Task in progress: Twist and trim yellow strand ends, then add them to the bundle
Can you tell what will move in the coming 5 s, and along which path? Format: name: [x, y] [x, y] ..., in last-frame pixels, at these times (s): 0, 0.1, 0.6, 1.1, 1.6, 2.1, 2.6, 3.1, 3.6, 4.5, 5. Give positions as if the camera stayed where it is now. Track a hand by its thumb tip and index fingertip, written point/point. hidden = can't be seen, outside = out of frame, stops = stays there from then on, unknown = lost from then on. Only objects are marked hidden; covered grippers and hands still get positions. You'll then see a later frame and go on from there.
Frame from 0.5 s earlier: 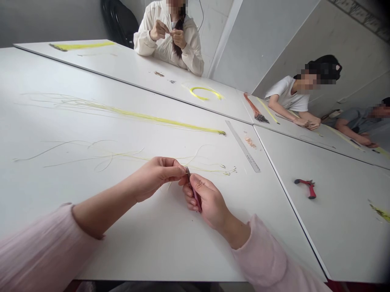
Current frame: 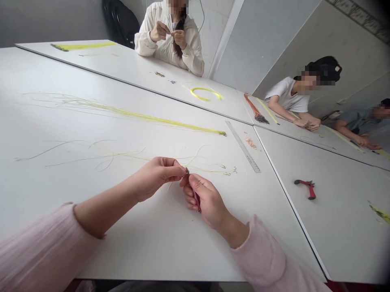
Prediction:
small red-handled snips: [194, 191] [194, 191] [193, 190] [193, 191] [194, 190] [195, 188] [205, 174] [206, 176] [209, 174] [208, 176] [196, 186]
thin yellow strand: [183, 173] [183, 173] [183, 173] [183, 174] [183, 173] [184, 172] [191, 170] [192, 172] [193, 169] [193, 169] [187, 169]
left hand: [188, 171]/[183, 178] [188, 171]/[183, 179] [189, 171]/[182, 178] [188, 172]/[183, 179] [188, 171]/[183, 179] [188, 171]/[184, 178] [192, 169]/[192, 175] [195, 172]/[190, 177] [193, 166]/[194, 170] [192, 169]/[195, 175] [190, 169]/[187, 178]
right hand: [191, 174]/[185, 188] [191, 175]/[185, 188] [191, 175]/[184, 188] [191, 175]/[184, 188] [191, 175]/[185, 188] [193, 173]/[187, 187] [196, 171]/[197, 176] [192, 176]/[201, 184] [197, 171]/[201, 177] [195, 172]/[198, 180] [198, 170]/[184, 181]

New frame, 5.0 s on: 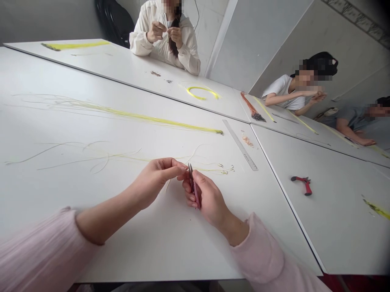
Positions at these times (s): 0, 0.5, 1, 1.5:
right hand: [195, 170]/[181, 181] [189, 172]/[183, 188] stops

